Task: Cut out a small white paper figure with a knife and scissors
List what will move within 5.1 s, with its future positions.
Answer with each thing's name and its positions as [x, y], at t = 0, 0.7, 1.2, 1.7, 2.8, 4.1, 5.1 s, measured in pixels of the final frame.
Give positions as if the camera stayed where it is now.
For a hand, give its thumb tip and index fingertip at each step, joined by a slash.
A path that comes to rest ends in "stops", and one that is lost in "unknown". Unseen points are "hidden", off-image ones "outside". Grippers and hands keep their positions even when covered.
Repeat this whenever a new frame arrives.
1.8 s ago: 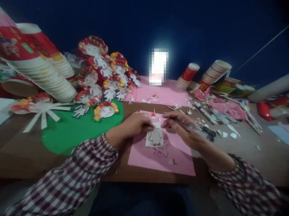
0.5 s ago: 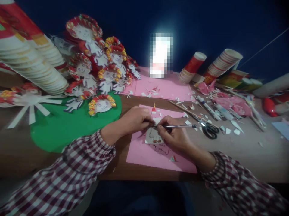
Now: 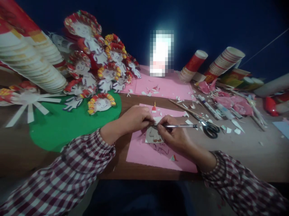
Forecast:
slim black and clear pen: [177, 126] [176, 126] [182, 129] [173, 146] [176, 122] stops
right hand: [159, 126]/[160, 128] [158, 127]/[160, 129] [161, 126]/[157, 126] [157, 134]/[150, 133] [160, 125]/[158, 125] stops

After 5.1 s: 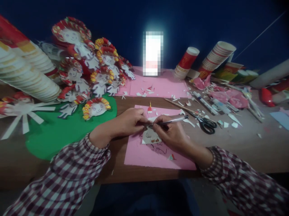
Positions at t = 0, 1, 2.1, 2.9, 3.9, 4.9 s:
right hand: [154, 124]/[154, 127] [154, 125]/[154, 128] [154, 126]/[153, 129] [153, 128]/[153, 130] stops

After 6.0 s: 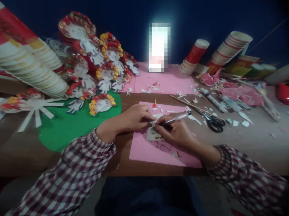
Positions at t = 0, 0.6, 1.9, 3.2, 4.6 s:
slim black and clear pen: [174, 119] [174, 120] [175, 119] [168, 126] [178, 120]
right hand: [157, 126]/[156, 127] [156, 127]/[155, 128] [157, 125]/[156, 126] [160, 121]/[156, 119] [165, 117]/[157, 119]

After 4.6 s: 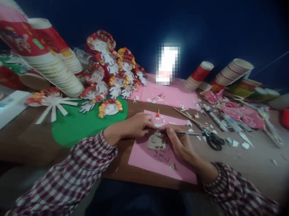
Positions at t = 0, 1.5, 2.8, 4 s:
slim black and clear pen: [179, 133] [176, 136] [178, 156] [176, 156]
right hand: [167, 129]/[159, 129] [159, 136]/[159, 135] [166, 145]/[159, 148] [166, 144]/[161, 148]

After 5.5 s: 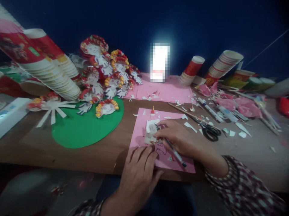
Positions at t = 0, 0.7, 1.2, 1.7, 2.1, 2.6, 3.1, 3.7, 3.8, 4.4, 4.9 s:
slim black and clear pen: [173, 148] [172, 146] [173, 145] [172, 139] [173, 138] [173, 142] stops
right hand: [162, 137]/[157, 141] [163, 137]/[158, 141] [162, 138]/[158, 141] [165, 132]/[157, 134] [165, 132]/[159, 134] [163, 136]/[158, 139] stops

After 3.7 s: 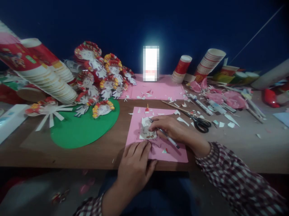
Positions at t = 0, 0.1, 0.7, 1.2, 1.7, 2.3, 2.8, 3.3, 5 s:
left hand: [153, 158]/[151, 144] [154, 158]/[152, 144] [154, 158]/[152, 145] [152, 163]/[153, 149] [150, 157]/[152, 146] [153, 156]/[152, 145] [153, 155]/[153, 145] [156, 159]/[151, 147] [159, 147]/[151, 134]

